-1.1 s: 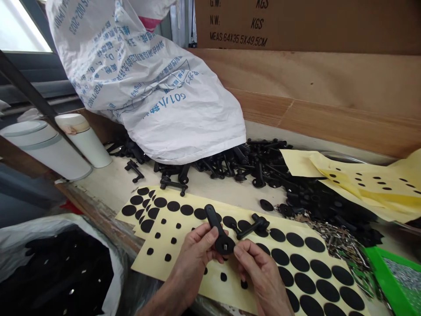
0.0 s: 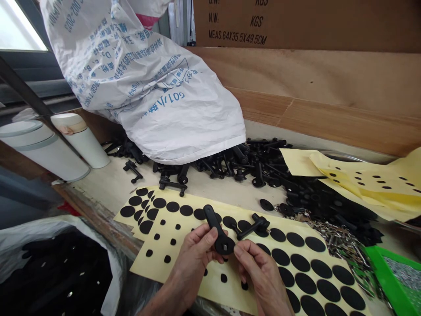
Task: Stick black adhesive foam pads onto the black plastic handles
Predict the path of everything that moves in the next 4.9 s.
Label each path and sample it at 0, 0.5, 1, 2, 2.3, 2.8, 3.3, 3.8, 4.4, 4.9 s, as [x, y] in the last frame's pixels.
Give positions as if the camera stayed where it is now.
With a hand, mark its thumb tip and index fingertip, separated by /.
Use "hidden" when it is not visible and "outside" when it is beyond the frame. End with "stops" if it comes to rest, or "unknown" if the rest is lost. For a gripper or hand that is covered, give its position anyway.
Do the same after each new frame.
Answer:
black plastic handle: [217, 231] [217, 230] [216, 229] [214, 232] [216, 234] [208, 238] hidden hidden hidden hidden
black foam ring pad: [225, 247] [225, 246] [225, 245] [224, 247] [223, 249] [213, 255] hidden hidden hidden hidden
black foam ring pad: [263, 250] [263, 250] [263, 250] [263, 250] [263, 250] [263, 250] [263, 250] [263, 250] [268, 270] [270, 266]
left hand: [218, 227]/[223, 234] [218, 227]/[222, 234] [219, 227]/[223, 233] [222, 239]/[224, 232] [222, 236]/[226, 233] [202, 249]/[206, 233] [207, 278]/[213, 263] [266, 284]/[268, 257] [255, 267]/[264, 263] [266, 275]/[269, 274]
right hand: [235, 243]/[234, 259] [234, 243]/[234, 259] [234, 242]/[233, 258] [233, 248]/[235, 256] [241, 240]/[233, 246] [227, 258]/[220, 252] [272, 269]/[272, 261] [278, 265]/[272, 258] [284, 274]/[283, 284] [287, 267]/[285, 281]

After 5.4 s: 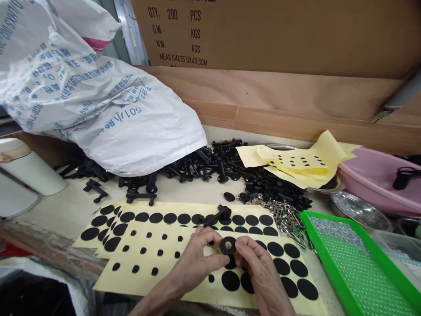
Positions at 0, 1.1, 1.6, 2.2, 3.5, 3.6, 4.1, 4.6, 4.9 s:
black foam ring pad: [228, 246] [226, 239] [223, 234] [217, 235] [220, 239] [219, 239] [184, 260] [187, 263] [186, 263]
left hand: [227, 258]/[229, 253] [216, 242]/[220, 249] [218, 242]/[216, 246] [214, 245]/[215, 253] [209, 246]/[215, 247] [197, 243]/[201, 239] [169, 266]/[185, 263] [180, 264]/[178, 268] [180, 261]/[184, 271]
right hand: [236, 238]/[237, 254] [228, 237]/[234, 243] [241, 229]/[243, 218] [225, 242]/[224, 249] [225, 242]/[228, 254] [225, 244]/[227, 253] [195, 264]/[186, 272] [209, 268]/[201, 265] [219, 259]/[213, 255]

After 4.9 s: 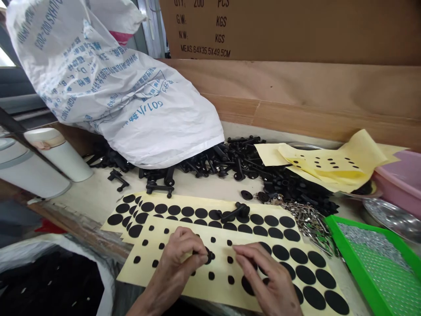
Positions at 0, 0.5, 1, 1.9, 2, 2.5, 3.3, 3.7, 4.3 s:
black foam ring pad: [248, 259] [248, 259] [248, 261] [269, 282] [281, 280] [265, 247] [250, 245] [246, 238] [248, 232]
left hand: [202, 252]/[206, 262] [242, 279]/[252, 267] [252, 288]/[249, 260] [238, 285]/[243, 258] [233, 273]/[241, 254] [237, 242]/[228, 257] [243, 237]/[241, 246] [240, 230]/[238, 242] [224, 228]/[226, 220]
right hand: [242, 255]/[234, 251] [266, 272]/[258, 262] [260, 263]/[253, 262] [261, 280]/[263, 289] [268, 277]/[269, 286] [271, 251]/[271, 251] [264, 245]/[255, 248] [259, 242]/[254, 241] [257, 237]/[258, 253]

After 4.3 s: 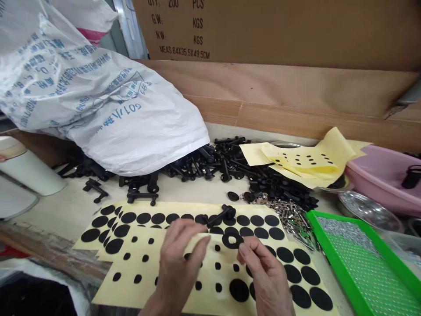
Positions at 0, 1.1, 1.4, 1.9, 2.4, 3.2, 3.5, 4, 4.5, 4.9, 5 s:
black plastic handle: [222, 216] [222, 216] [222, 216] [222, 216] [219, 211] [192, 236] [181, 231] [186, 234] stops
black foam ring pad: [232, 239] [225, 239] [233, 235] [232, 241] [234, 236] [213, 211] [216, 228] [191, 248] stops
left hand: [207, 236]/[210, 227] [212, 247]/[218, 258] [195, 260]/[205, 265] [198, 253]/[200, 259] [210, 227]/[211, 222] [192, 234]/[197, 228] [183, 227]/[187, 232] [186, 230]/[190, 234] stops
right hand: [241, 242]/[242, 259] [233, 243]/[233, 252] [240, 241]/[240, 244] [238, 247]/[238, 250] [241, 245]/[242, 246] [203, 243]/[217, 219] [221, 232]/[222, 243] [199, 240]/[202, 257] stops

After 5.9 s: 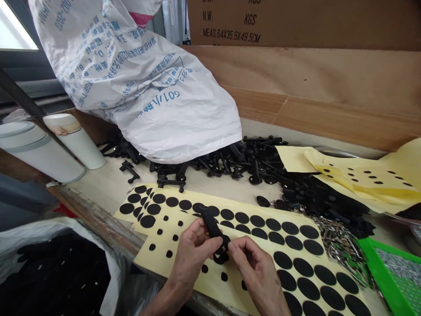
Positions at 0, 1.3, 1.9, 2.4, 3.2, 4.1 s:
left hand: [224, 238]/[219, 229] [223, 236]/[221, 231] [220, 234]/[219, 229] [219, 234]/[216, 226] [218, 233]/[220, 229] [183, 290]/[195, 266]
right hand: [230, 241]/[231, 258] [246, 250]/[237, 242] [231, 248]/[232, 251] [230, 244]/[228, 249] [233, 238]/[229, 235] [277, 291]/[270, 275]

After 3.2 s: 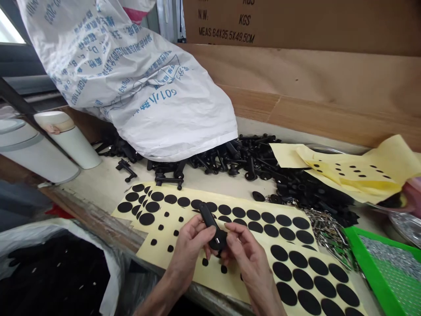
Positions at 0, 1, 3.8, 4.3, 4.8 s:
black plastic handle: [169, 180] [169, 180] [162, 173] [225, 214] [219, 216]
black foam ring pad: hidden [259, 272] hidden [266, 197] [239, 227]
yellow backing sheet of foam pads: [242, 258] [242, 250] [246, 248] stops
left hand: [217, 227]/[218, 223] [184, 282]/[196, 258] [174, 178]/[178, 177] [229, 214]/[228, 208] [222, 217]/[226, 212]
right hand: [232, 231]/[227, 228] [272, 278]/[266, 264] unknown

